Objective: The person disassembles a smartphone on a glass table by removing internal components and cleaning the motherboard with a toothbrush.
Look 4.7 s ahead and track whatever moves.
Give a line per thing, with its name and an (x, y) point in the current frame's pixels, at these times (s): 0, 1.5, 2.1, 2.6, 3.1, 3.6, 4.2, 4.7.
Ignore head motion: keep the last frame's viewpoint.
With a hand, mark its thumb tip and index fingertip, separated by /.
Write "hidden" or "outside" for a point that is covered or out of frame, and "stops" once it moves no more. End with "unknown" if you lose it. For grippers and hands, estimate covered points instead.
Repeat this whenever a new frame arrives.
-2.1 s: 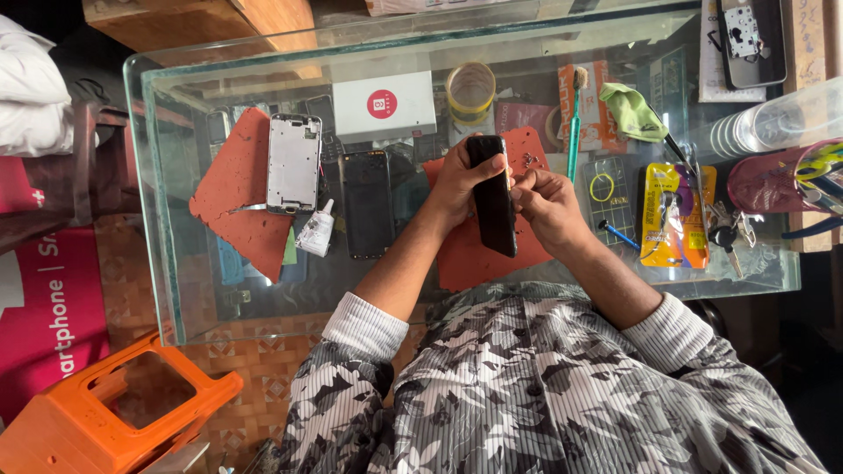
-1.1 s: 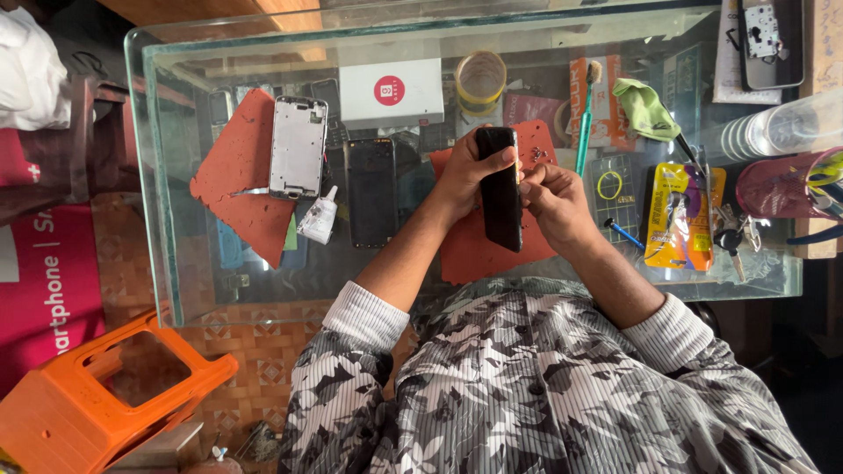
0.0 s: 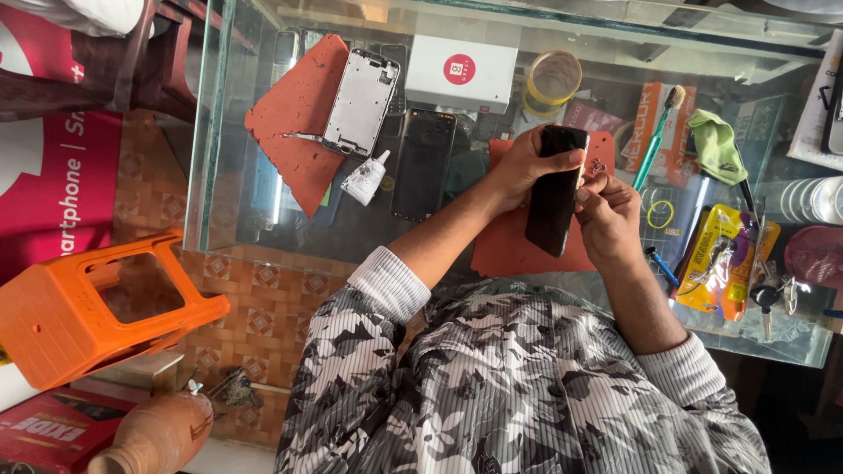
left hand: (578, 154)/(571, 152) (582, 159)/(571, 151) (582, 158)/(573, 150) (582, 157)/(575, 150) (580, 161)/(568, 153) (578, 158)/(567, 152) (574, 158)/(566, 148) (555, 139)/(557, 120)
right hand: (582, 191)/(584, 197) (583, 196)/(584, 202) (583, 196)/(586, 203) (583, 194)/(586, 203) (577, 270)/(582, 267) (622, 309)/(627, 304) (563, 265)/(571, 262) (574, 239)/(580, 245)

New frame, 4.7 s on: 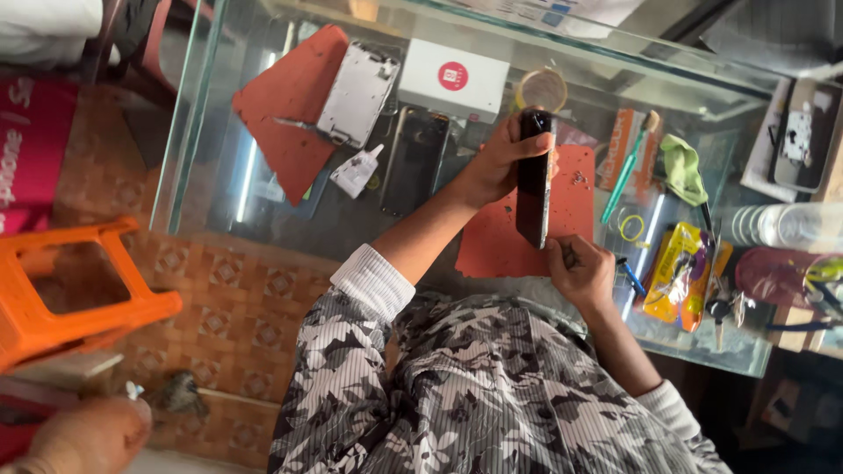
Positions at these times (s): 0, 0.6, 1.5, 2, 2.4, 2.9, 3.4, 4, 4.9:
black smartphone: (535, 178) (391, 280) (221, 257) (172, 197) (161, 156) (166, 135) (164, 117) stops
left hand: (548, 139)/(549, 122) (357, 259)/(366, 233) (204, 232)/(206, 226) (161, 163)/(166, 164) (154, 127)/(153, 124) (153, 103)/(155, 101) (157, 86)/(164, 83) stops
right hand: (553, 241)/(558, 247) (505, 226)/(509, 235) (250, 249)/(248, 245) (195, 186)/(198, 192) (185, 152)/(180, 155) (181, 126)/(185, 132) (176, 112)/(180, 119) (179, 112)/(178, 120) (185, 114)/(184, 121)

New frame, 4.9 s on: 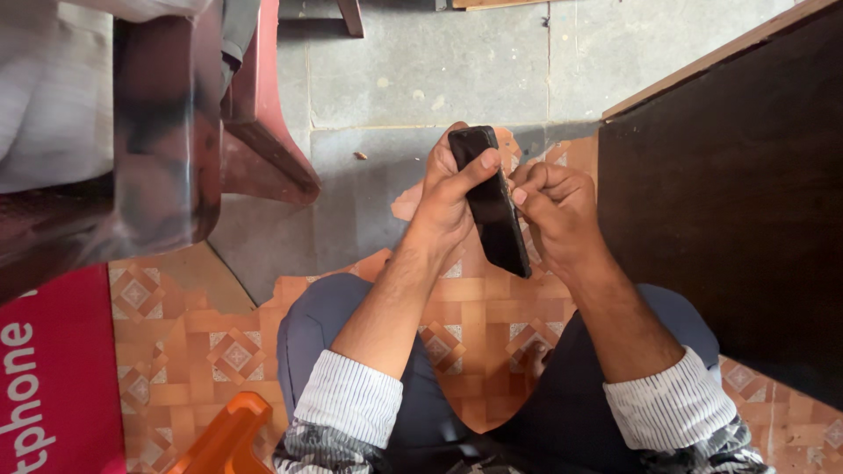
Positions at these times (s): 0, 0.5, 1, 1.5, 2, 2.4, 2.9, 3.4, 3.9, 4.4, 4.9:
black smartphone: (491, 201) (490, 201) (488, 201) (492, 202) (526, 238) (656, 372) outside outside outside outside outside
left hand: (495, 152)/(478, 143) (490, 154)/(476, 143) (490, 151)/(479, 143) (493, 153)/(485, 144) (526, 196)/(507, 181) (664, 329)/(623, 298) outside outside outside outside outside
right hand: (516, 192)/(523, 205) (514, 192)/(523, 204) (512, 191)/(520, 203) (516, 190)/(524, 201) (552, 229)/(563, 242) (679, 358)/(695, 368) outside outside outside outside outside

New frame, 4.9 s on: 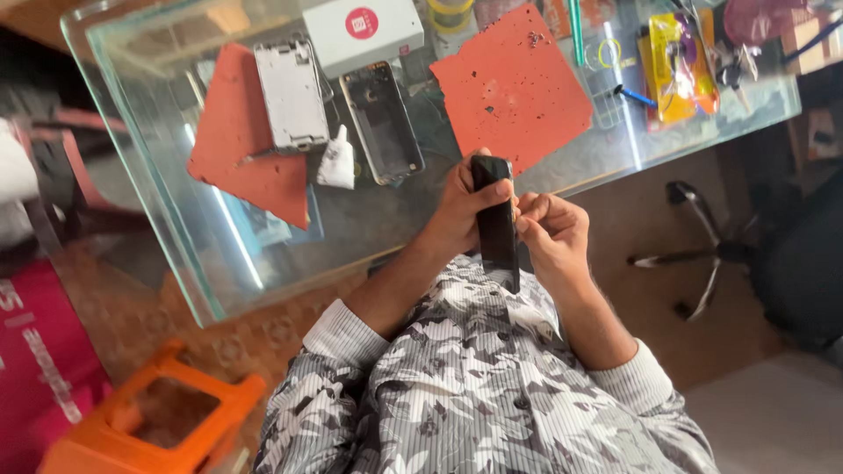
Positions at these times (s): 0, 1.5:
black smartphone: (497, 222) (508, 132)
left hand: (507, 185)/(492, 177) (509, 92)/(493, 91)
right hand: (518, 217)/(528, 229) (530, 119)/(535, 123)

